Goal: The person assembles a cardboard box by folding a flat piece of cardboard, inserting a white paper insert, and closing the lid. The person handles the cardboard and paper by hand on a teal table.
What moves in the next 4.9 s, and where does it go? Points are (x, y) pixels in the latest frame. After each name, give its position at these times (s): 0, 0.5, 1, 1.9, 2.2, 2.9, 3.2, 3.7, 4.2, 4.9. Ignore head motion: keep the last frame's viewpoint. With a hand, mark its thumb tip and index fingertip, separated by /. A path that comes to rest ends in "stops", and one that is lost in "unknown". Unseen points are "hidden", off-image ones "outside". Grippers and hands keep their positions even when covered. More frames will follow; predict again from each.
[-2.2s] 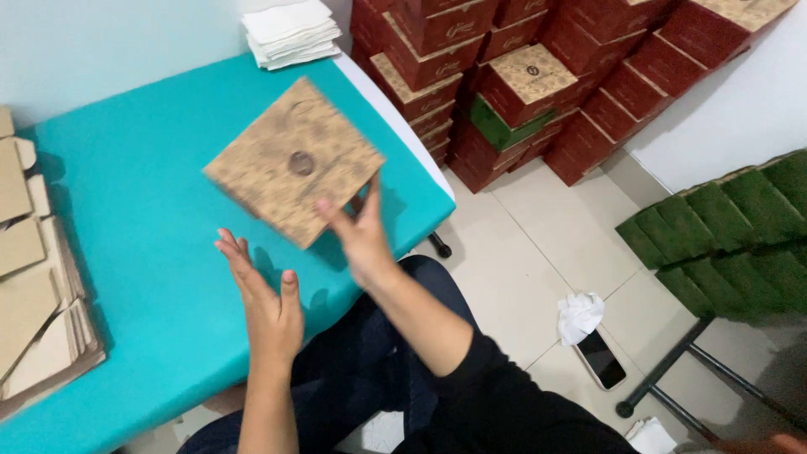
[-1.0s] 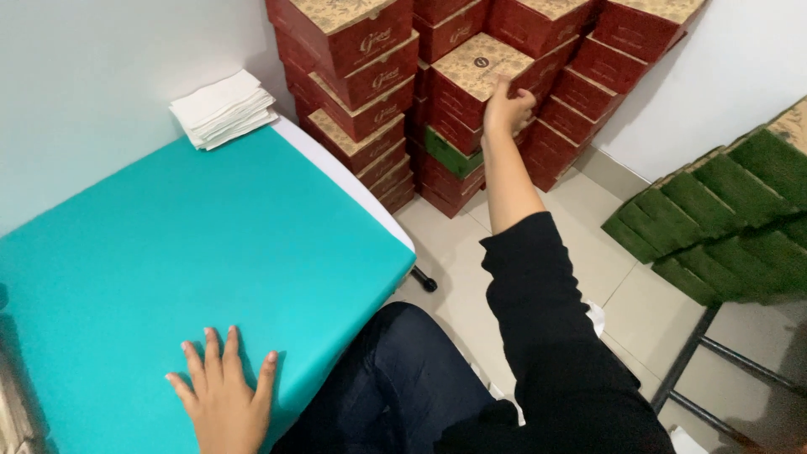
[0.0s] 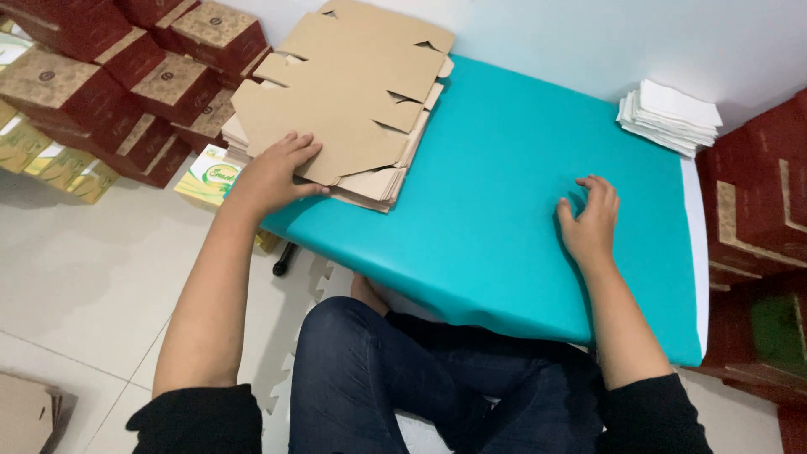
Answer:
cardboard box blank with green printed side: (343, 91) (350, 79) (352, 38) (548, 185) (555, 185) (551, 178) (562, 178) (563, 181) (548, 194) (539, 188)
left hand: (326, 193)/(320, 149) (309, 152)/(312, 148) (347, 59)/(351, 51) (522, 284)/(522, 276) (496, 271)/(499, 266) (484, 250)/(482, 236) (481, 247)/(488, 229) (487, 265)/(486, 236) (488, 262)/(485, 259) (513, 230)/(524, 200)
right hand: (564, 201)/(579, 183) (569, 207)/(583, 191) (570, 209)/(586, 193) (545, 283)/(532, 266) (526, 292)/(525, 267) (526, 267)/(531, 253) (468, 283)/(487, 249) (523, 299)/(544, 267) (562, 284)/(559, 274) (563, 200)/(574, 203)

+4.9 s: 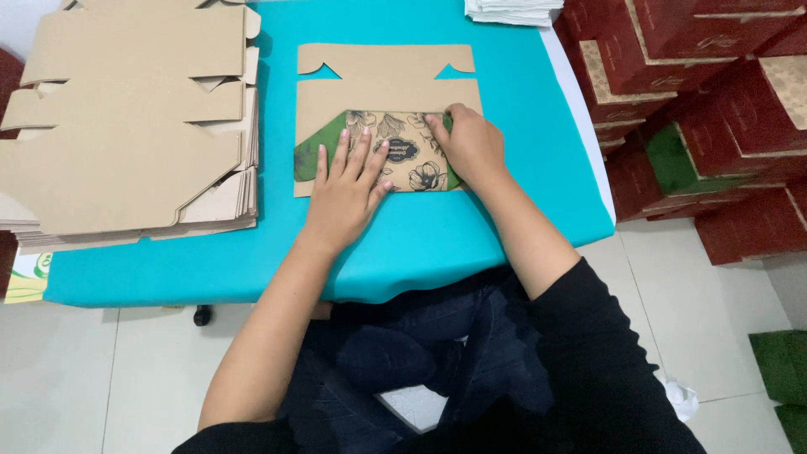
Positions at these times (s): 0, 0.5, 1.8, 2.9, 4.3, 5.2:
cardboard box blank with green printed side: (388, 126) (393, 129) (402, 136) (398, 123) stops
left hand: (391, 181)/(388, 143) (381, 181)/(376, 149) (289, 167)/(284, 154) (362, 156)/(295, 88) (363, 183)/(318, 127) (354, 175)/(343, 157)
right hand: (430, 121)/(446, 117) (383, 205)/(382, 169) (476, 207)/(489, 163) (466, 136)/(495, 140) (474, 182)/(512, 144) (486, 139)/(485, 133)

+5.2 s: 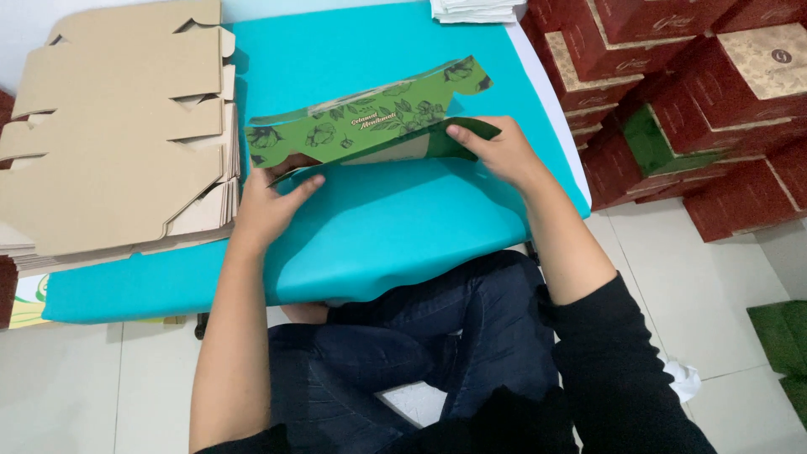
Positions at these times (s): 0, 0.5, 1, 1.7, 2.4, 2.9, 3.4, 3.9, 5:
cardboard box blank with green printed side: (372, 122) (373, 122) (373, 122) (381, 119) (382, 127) (390, 137) (404, 130) (394, 133) (399, 127)
left hand: (327, 175)/(316, 159) (323, 167)/(272, 114) (369, 182)/(343, 151) (287, 154)/(283, 128) (352, 177)/(264, 125) (267, 206)/(278, 173) (310, 202)/(307, 169) (298, 200)/(293, 185) (295, 181)/(287, 183)
right hand: (453, 131)/(453, 126) (429, 135)/(457, 92) (377, 190)/(370, 160) (458, 108)/(468, 87) (416, 180)/(399, 174) (429, 180)/(429, 148) (411, 185)/(406, 142) (359, 206)/(351, 177) (332, 174)/(325, 164)

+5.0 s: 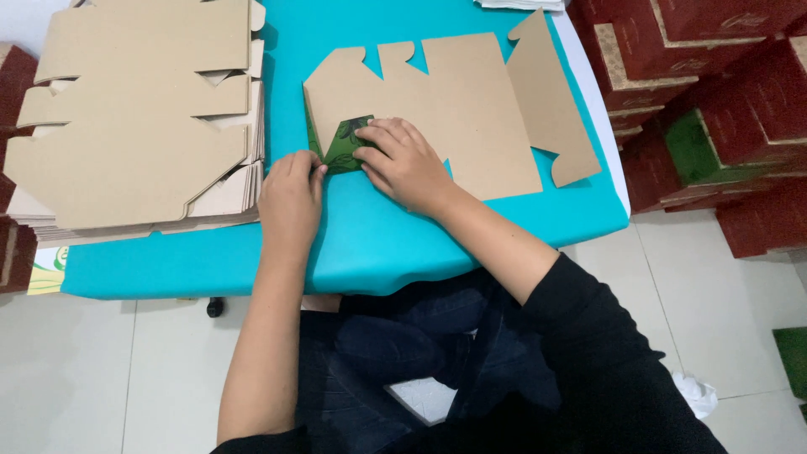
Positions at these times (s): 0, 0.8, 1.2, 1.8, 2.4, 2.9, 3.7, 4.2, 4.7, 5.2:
cardboard box blank with green printed side: (438, 117) (441, 118) (442, 116) (446, 122) (446, 121) (441, 116) (442, 114) (444, 111) (414, 127) (415, 125)
left hand: (323, 167)/(315, 169) (327, 163)/(318, 159) (328, 164)/(317, 156) (377, 177)/(371, 168) (398, 158)/(386, 148) (397, 169)/(382, 160) (396, 167)/(381, 164) (430, 174)/(428, 154) (443, 222)/(401, 165) (406, 188)/(401, 163)
right hand: (363, 163)/(356, 152) (361, 177)/(352, 165) (359, 183)/(347, 162) (430, 198)/(428, 142) (431, 231)/(418, 152) (432, 190)/(423, 169) (425, 174)/(413, 160) (454, 177)/(439, 157) (516, 182)/(495, 148) (503, 187)/(494, 149)

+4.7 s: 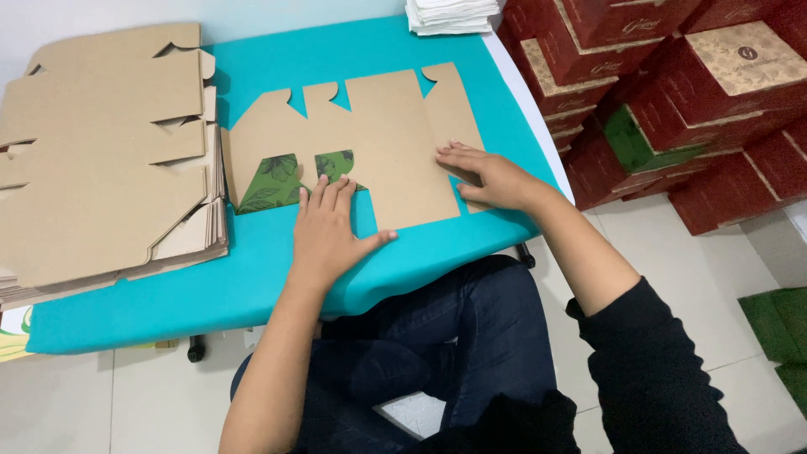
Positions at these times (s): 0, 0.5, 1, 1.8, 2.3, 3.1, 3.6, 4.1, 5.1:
left hand: (397, 233)/(352, 186) (361, 206)/(353, 183) (369, 211)/(351, 185) (353, 219)/(368, 191) (402, 232)/(372, 186) (398, 229)/(374, 189) (377, 179)/(349, 182) (373, 180)/(349, 183) (460, 206)/(436, 175)
right hand: (462, 188)/(439, 160) (451, 194)/(438, 160) (459, 185)/(447, 166) (474, 182)/(453, 179) (460, 200)/(446, 184) (445, 187)/(431, 178) (427, 165)/(447, 161) (419, 190)/(414, 166) (492, 177)/(484, 167)

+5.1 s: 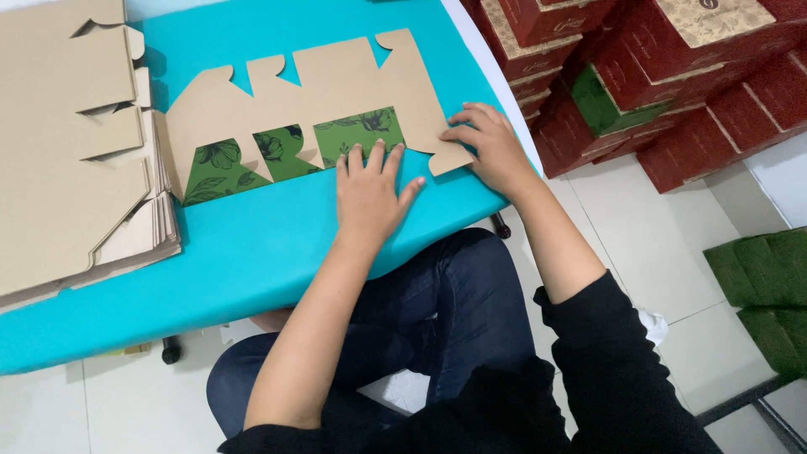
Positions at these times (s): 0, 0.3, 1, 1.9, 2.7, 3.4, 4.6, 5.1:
cardboard box blank with green printed side: (313, 116) (311, 116) (309, 118) (363, 177) (364, 195) (365, 175) (357, 173) (359, 163)
left hand: (424, 182)/(398, 151) (435, 180)/(401, 146) (437, 172)/(412, 145) (414, 311)/(373, 270) (222, 210)/(240, 176) (253, 250)/(256, 237) (330, 269)/(292, 228) (341, 279)/(291, 216)
right hand: (457, 150)/(447, 139) (443, 134)/(457, 130) (426, 154)/(418, 130) (395, 163)/(379, 136) (372, 245)/(380, 200) (291, 238)/(291, 229) (369, 273)/(337, 217) (356, 188)/(365, 178)

